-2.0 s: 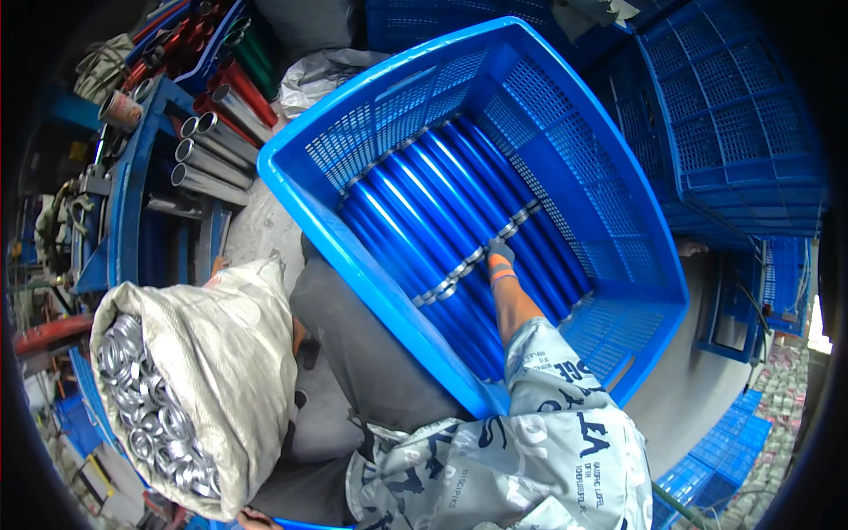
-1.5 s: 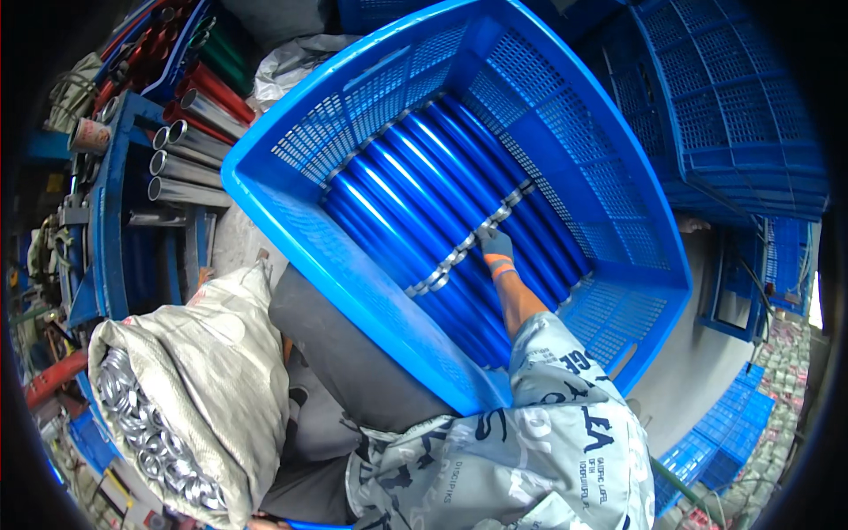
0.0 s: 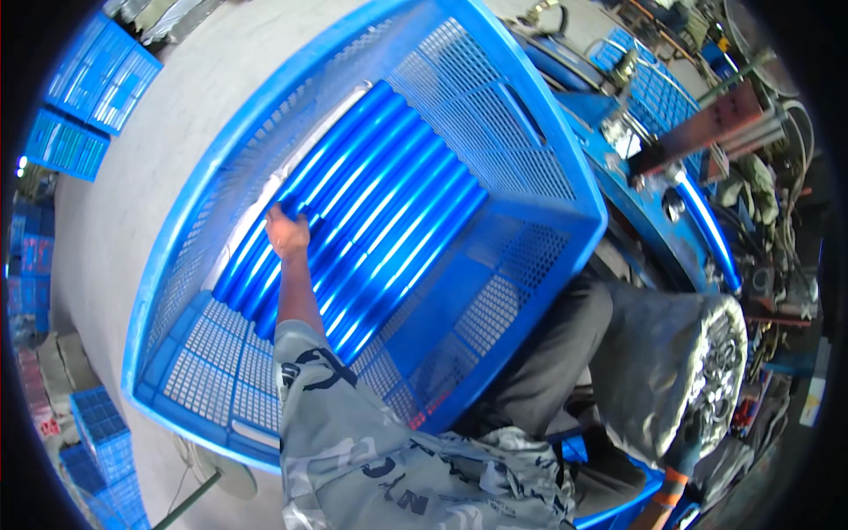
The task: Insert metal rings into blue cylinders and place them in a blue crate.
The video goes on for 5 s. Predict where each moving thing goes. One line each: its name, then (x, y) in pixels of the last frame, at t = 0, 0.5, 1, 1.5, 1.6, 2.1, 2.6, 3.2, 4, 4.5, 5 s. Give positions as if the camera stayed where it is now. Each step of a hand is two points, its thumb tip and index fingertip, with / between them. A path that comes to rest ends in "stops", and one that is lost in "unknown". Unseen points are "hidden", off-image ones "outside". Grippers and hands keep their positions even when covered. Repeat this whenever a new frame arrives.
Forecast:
blue cylinder: hidden hidden (379, 178) (450, 216) (486, 201) (635, 316) (631, 309) (636, 295) (615, 265) (617, 266) (615, 272)
threaded metal ring: hidden hidden hidden hidden hidden (728, 447) (722, 446) (738, 410) (722, 275) (730, 301) (735, 295)
left hand: (305, 211)/(284, 199) (337, 189)/(309, 163) (378, 237)/(368, 198) (491, 277)/(478, 248) (541, 266)/(531, 230) (694, 409)/(725, 390) (694, 408)/(731, 391) (696, 392)/(734, 367) (718, 334)/(714, 311) (719, 353)/(715, 321) (715, 359)/(714, 330)
right hand: (689, 424)/(700, 412) (684, 431)/(694, 423) (688, 419)/(688, 416) (677, 421)/(680, 420) (678, 426)/(682, 424) (723, 470)/(737, 425) (707, 465)/(736, 426) (721, 437)/(745, 406) (724, 428)/(720, 416) (712, 452)/(741, 414) (713, 437)/(728, 407)

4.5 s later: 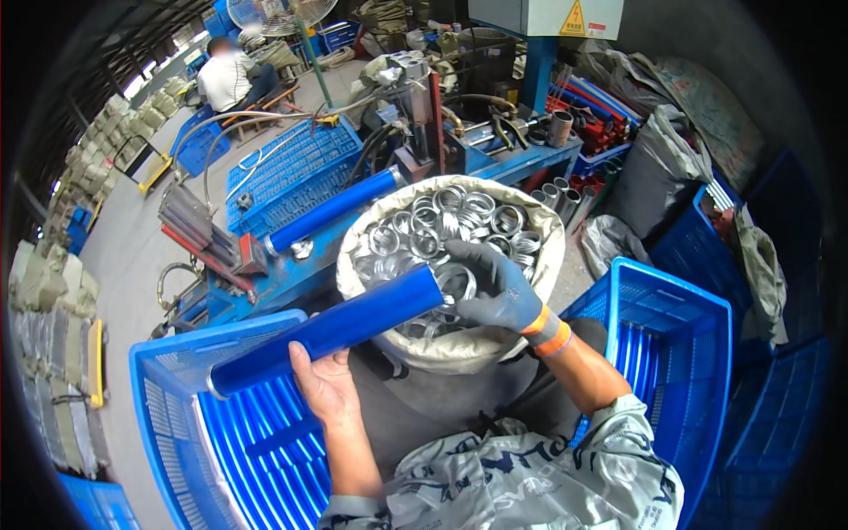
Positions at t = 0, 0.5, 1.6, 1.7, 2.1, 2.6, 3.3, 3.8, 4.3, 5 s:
blue cylinder: (334, 209) (334, 209) (249, 196) (248, 168) (514, 54) (583, 134) (661, 390) (649, 369) hidden hidden
blue cylinder: (327, 331) (333, 332) (231, 348) (233, 336) (312, 203) (324, 215) (322, 207) stops
threaded metal ring: (215, 382) (217, 372) (183, 404) (181, 392) (229, 226) (255, 241) hidden hidden hidden (261, 240)
threaded metal ring: (454, 284) (447, 288) (264, 291) (266, 277) (373, 162) (381, 174) hidden hidden (387, 168) (387, 168)
left hand: (290, 348)/(302, 318) (305, 342)/(313, 316) (232, 375)/(245, 355) (228, 368)/(242, 347) (306, 194)/(310, 200) (318, 205)/(329, 216) (330, 263)/(333, 264) (348, 339)/(337, 338) (293, 436)/(275, 438) (304, 422)/(308, 433)
right hand: (458, 311)/(449, 247) (455, 299)/(442, 263) (328, 188)/(317, 169) (323, 178)/(313, 154) (481, 154)/(489, 122) (555, 258)/(557, 229) (641, 425)/(656, 428) (637, 392)/(648, 387) (623, 322)/(633, 316) (475, 272)/(456, 243)

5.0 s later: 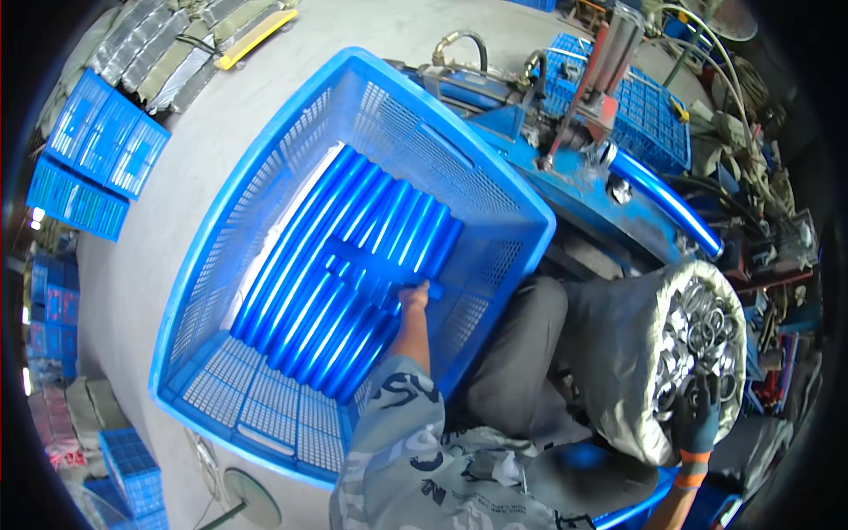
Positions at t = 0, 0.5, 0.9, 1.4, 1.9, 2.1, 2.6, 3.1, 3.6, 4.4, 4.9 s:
blue cylinder: (666, 201) (666, 201) (666, 201) (666, 201) (666, 201) (666, 201) (666, 201) (666, 201) (671, 200) (803, 166) hidden
blue cylinder: (382, 269) (404, 224) (689, 328) (710, 416) (709, 401) (732, 331) (698, 357) (709, 370) (693, 298) (698, 203) (666, 191)
threaded metal ring: (729, 254) (729, 254) (729, 254) (729, 254) (729, 254) (729, 254) (729, 254) (729, 254) hidden hidden (708, 518)
threaded metal ring: hidden hidden (769, 442) (757, 462) (758, 428) (821, 246) (679, 329) (710, 354) (649, 259) (655, 124) (622, 144)
threaded metal ring: hidden hidden hidden hidden hidden hidden (704, 345) (691, 363) (698, 310) (728, 263) (700, 237)
left hand: (417, 277)/(405, 285) (434, 255)/(441, 245) (615, 312)/(650, 266) (638, 383)/(686, 356) (638, 373)/(682, 340) (653, 368)/(666, 305) (635, 302)/(651, 283) (661, 328)/(661, 294) (616, 254)/(631, 243) (654, 177)/(652, 174) (664, 179)/(651, 189)
right hand: (687, 402)/(706, 375) (682, 411)/(692, 400) (735, 420)/(734, 385) (712, 431)/(728, 401) (735, 412)/(750, 378) (714, 363)/(723, 340) (733, 395)/(738, 359) (715, 420)/(742, 375) (763, 283)/(763, 257) unknown

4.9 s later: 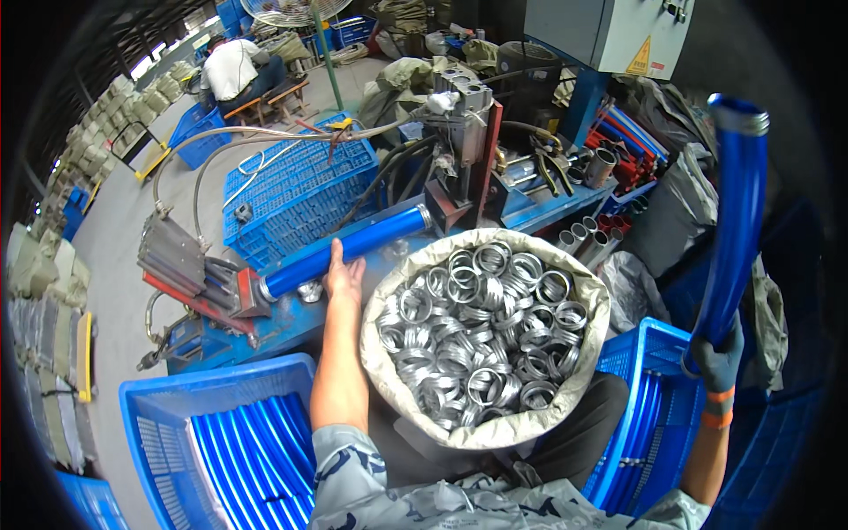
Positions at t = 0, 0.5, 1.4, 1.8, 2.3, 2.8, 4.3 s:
blue cylinder: (733, 232) (700, 403) (655, 397) hidden hidden hidden hidden
blue cylinder: (344, 249) (321, 239) (344, 239) (355, 239) stops
blue cylinder: hidden hidden hidden hidden hidden (274, 456) (406, 420)
threaded metal ring: (739, 119) (742, 374) (667, 367) hidden hidden hidden hidden
threaded metal ring: (265, 289) hidden hidden (278, 277) stops
threaded metal ring: (425, 216) hidden hidden (449, 215) stops
left hand: (337, 240)/(346, 250) (312, 284)/(301, 270) (477, 350)/(466, 347) (309, 498)/(295, 499) (353, 476)/(355, 484) (280, 468)/(282, 477) (418, 437)/(431, 382)
right hand: (704, 341)/(718, 299) (675, 437)/(688, 430) (641, 417)/(648, 411) (668, 343)/(673, 333) (573, 331)/(559, 300) (556, 317)/(544, 300) (543, 396)/(530, 343)

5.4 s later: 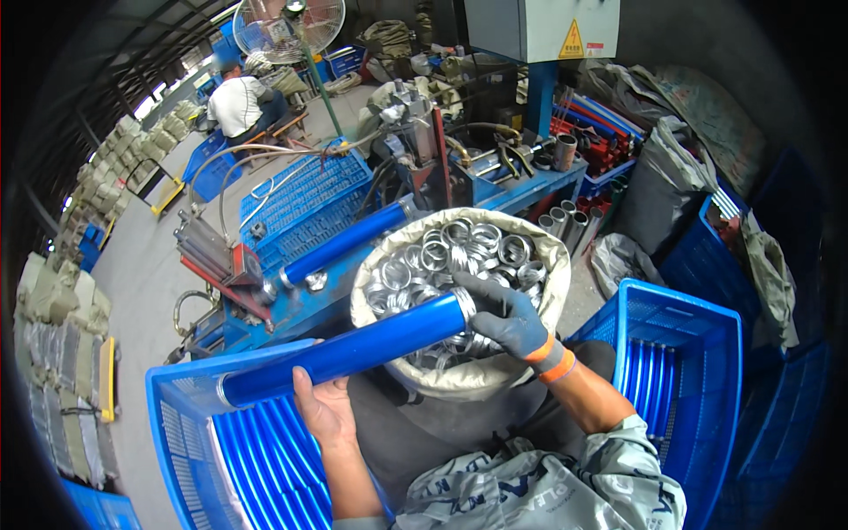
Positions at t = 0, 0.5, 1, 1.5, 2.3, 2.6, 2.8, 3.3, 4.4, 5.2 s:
blue cylinder: (343, 244) (343, 244) (326, 244) (272, 101) (713, 240) (691, 373) (675, 393) (585, 372) hidden hidden
blue cylinder: (344, 351) (335, 346) (279, 377) (294, 283) (349, 243) (326, 246) hidden hidden hidden (334, 238)
threaded metal ring: (284, 278) (284, 278) (277, 272) (185, 107) (666, 295) (705, 326) (690, 354) (587, 328) hidden hidden
threaded metal ring: (408, 207) (408, 207) (398, 210) (480, 250) (658, 351) hidden hidden hidden hidden hidden
threaded metal ring: (223, 390) (233, 380) (217, 419) (205, 314) (285, 273) hidden hidden hidden hidden (279, 270)
threaded metal ring: (465, 307) (436, 306) (319, 320) (367, 230) (411, 211) hidden hidden hidden hidden hidden
left hand: (292, 372)/(306, 344) (284, 365)/(299, 339) (249, 404)/(260, 386) (257, 299)/(269, 286) (331, 237)/(341, 249) (314, 270)/(314, 270) (331, 244)/(329, 242) (325, 283)/(322, 276) (312, 446)/(309, 439) (316, 458)/(305, 468)
right hand: (472, 323)/(458, 279) (450, 301)/(440, 253) (345, 233)/(336, 222) (337, 133)/(325, 101) (701, 287)/(704, 260) (674, 398)/(697, 388) (662, 424)/(682, 420) (579, 398)/(588, 395) (626, 292)/(631, 276) (473, 313)/(472, 295)

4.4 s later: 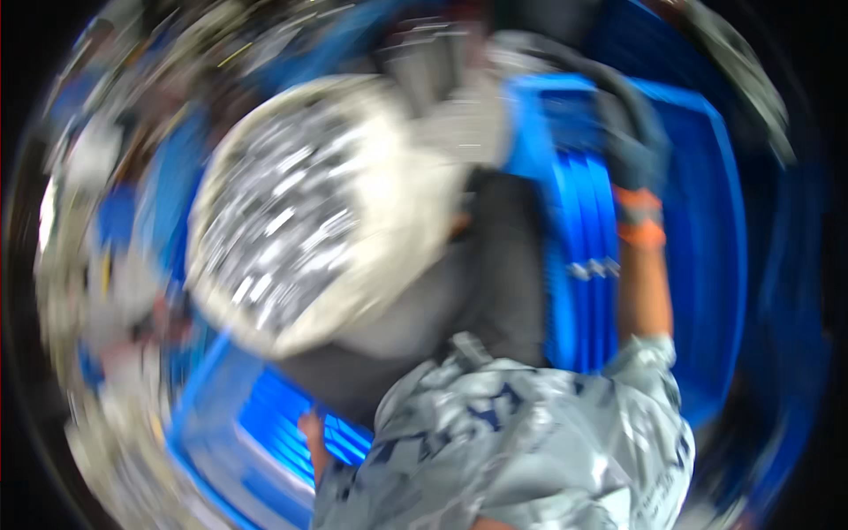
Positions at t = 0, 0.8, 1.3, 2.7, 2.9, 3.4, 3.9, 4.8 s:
blue cylinder: hidden hidden hidden (196, 274) (243, 234) (210, 266) (206, 312) (224, 359)
blue cylinder: hidden hidden hidden (147, 358) (208, 313) (129, 348) stops
threaded metal ring: hidden hidden hidden hidden hidden hidden (314, 204) (288, 281)
left hand: (323, 408)/(317, 402) (340, 408)/(338, 420) (309, 390)/(303, 406) (241, 363)/(176, 326) (268, 318)/(219, 255) (236, 325)/(176, 297) (235, 364)/(173, 339) (228, 398)/(189, 362)
right hand: (595, 102)/(595, 75) (362, 218)/(355, 190) (350, 240)/(349, 196) (354, 270)/(347, 231) (356, 252)/(354, 206) (379, 265)/(367, 232) (327, 228)/(326, 198) (304, 325)/(262, 225)

